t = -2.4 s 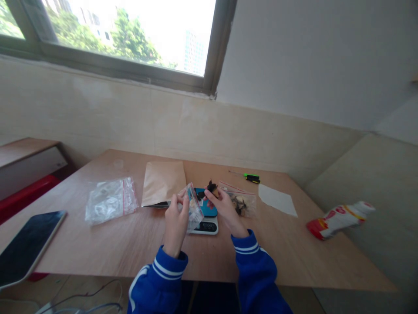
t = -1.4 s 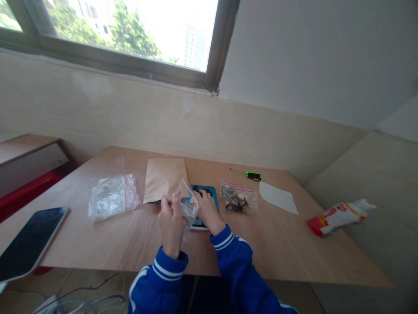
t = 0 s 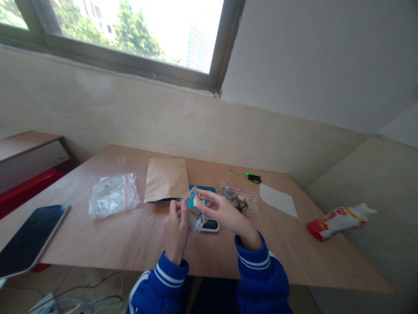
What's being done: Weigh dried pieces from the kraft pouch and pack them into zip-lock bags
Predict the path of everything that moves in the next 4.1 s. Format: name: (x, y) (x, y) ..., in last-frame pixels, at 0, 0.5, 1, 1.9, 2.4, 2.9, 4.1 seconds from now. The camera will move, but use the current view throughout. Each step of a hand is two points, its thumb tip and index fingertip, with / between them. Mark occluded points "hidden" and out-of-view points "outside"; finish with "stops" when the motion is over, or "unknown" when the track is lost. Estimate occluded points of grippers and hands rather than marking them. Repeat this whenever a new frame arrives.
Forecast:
clear zip-lock bag with red seal: (194, 222) (192, 213) (195, 213) (198, 219) (207, 227) (196, 232) (193, 229)
tan dried piece: (197, 201) (192, 213) (194, 215) hidden hidden hidden hidden
dark dried piece: hidden (204, 192) (211, 184) (202, 216) (211, 221) hidden hidden
left hand: (184, 203)/(185, 211) (178, 202)/(183, 207) (182, 202)/(185, 209) (181, 192)/(195, 207) (196, 230)/(201, 214) (176, 214)/(182, 216) (174, 205)/(175, 210)
right hand: (196, 205)/(194, 190) (210, 190)/(207, 183) (210, 188)/(213, 182) (221, 200)/(220, 209) (235, 211)/(229, 221) (229, 217)/(225, 228) (227, 217)/(221, 219)

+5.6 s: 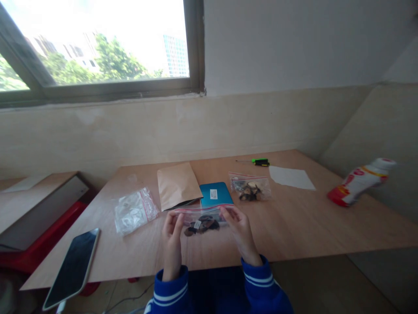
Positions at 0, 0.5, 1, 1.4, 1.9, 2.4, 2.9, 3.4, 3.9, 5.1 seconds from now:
clear zip-lock bag with red seal: (202, 223) (209, 226) (209, 230) (209, 229) (209, 227) (209, 226) (209, 225) (211, 226) (211, 224) (210, 229)
left hand: (183, 214)/(184, 216) (191, 214)/(192, 215) (190, 214)/(189, 218) (192, 214)/(193, 213) (192, 214)/(192, 217) (202, 220)/(201, 219) (203, 220)/(202, 219) (202, 219)/(200, 220) (203, 222)/(201, 215) (204, 222)/(201, 223)
right hand: (221, 207)/(218, 209) (224, 211)/(221, 210) (219, 213)/(218, 217) (225, 212)/(221, 216) (223, 211)/(221, 216) (217, 216)/(216, 218) (219, 216)/(216, 215) (218, 215)/(216, 216) (218, 216)/(214, 208) (215, 220)/(215, 222)

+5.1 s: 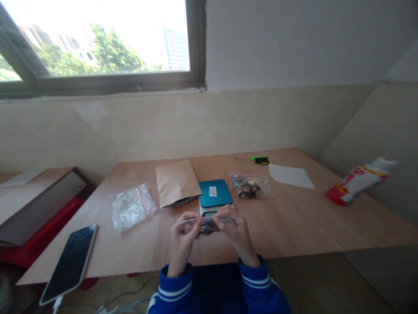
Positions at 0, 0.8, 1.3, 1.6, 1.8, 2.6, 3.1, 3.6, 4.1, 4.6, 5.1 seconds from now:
clear zip-lock bag with red seal: (208, 226) (212, 232) (213, 228) (212, 228) (213, 226) (214, 228) (207, 229) (201, 229) (214, 218) (258, 194) (259, 195)
left hand: (202, 219)/(199, 220) (209, 222)/(208, 224) (204, 216)/(207, 215) (204, 217)/(205, 214) (206, 218)/(205, 216) (210, 218)/(208, 218) (195, 213)/(198, 216) (180, 213)/(184, 220) (177, 209)/(191, 206) (173, 202)/(174, 195) (176, 195)/(178, 193)
right hand: (214, 217)/(214, 219) (221, 216)/(221, 221) (224, 215)/(221, 206) (221, 213)/(217, 218) (224, 211)/(220, 219) (220, 213)/(215, 220) (209, 216)/(209, 212) (216, 216)/(213, 221) (229, 210)/(228, 209) (271, 190)/(271, 192) (266, 195)/(269, 189)

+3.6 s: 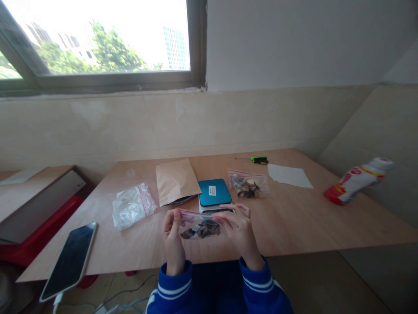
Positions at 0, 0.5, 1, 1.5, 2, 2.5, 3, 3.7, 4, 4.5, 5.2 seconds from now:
clear zip-lock bag with red seal: (201, 225) (214, 215) (257, 193) (258, 194) (262, 195) stops
pale curled dried piece: hidden hidden hidden hidden hidden hidden hidden (190, 183) (216, 180) (214, 185) (213, 186)
left hand: (179, 211)/(184, 218) (177, 207)/(190, 204) (173, 201)/(173, 193) (176, 194)/(178, 192) (176, 190)/(177, 189) (178, 181)/(179, 180) (182, 184)/(183, 181) (175, 171)/(175, 172) (175, 170)/(174, 172) (175, 172)/(175, 172) (176, 174)/(176, 175)
right hand: (216, 215)/(212, 219) (228, 209)/(228, 208) (270, 189)/(270, 191) (265, 194)/(268, 188) (215, 208)/(208, 205) (181, 192)/(176, 188) (179, 185)/(174, 184) (194, 190)/(190, 180) (216, 185)/(213, 179) (214, 190)/(211, 178) (217, 188)/(213, 184)

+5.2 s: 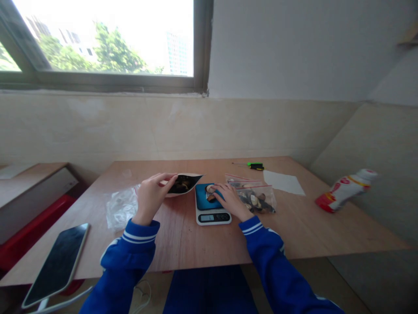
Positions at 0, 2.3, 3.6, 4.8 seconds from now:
left hand: (176, 176)/(175, 177) (187, 186)/(186, 187) (183, 184)/(181, 185) (186, 188)/(186, 188)
right hand: (215, 192)/(211, 188) (186, 200)/(178, 197) (220, 200)/(219, 202) unknown

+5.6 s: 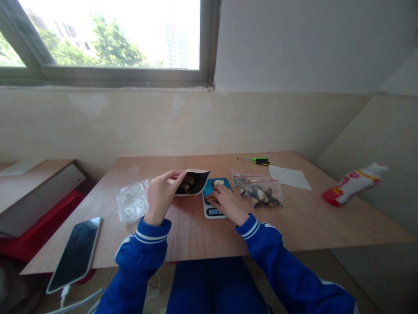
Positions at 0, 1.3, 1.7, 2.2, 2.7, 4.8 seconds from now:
pale lumpy dried piece: hidden hidden (197, 188) (231, 177) (230, 176) hidden
left hand: (184, 173)/(183, 176) (193, 182)/(192, 183) (190, 176)/(189, 177) (189, 174)/(188, 175) (189, 174)/(187, 176) (184, 183)/(184, 181)
right hand: (211, 201)/(209, 198) (180, 187)/(174, 186) (202, 189)/(196, 187) (236, 179)/(234, 176) (234, 178)/(232, 174) (173, 197)/(170, 197)

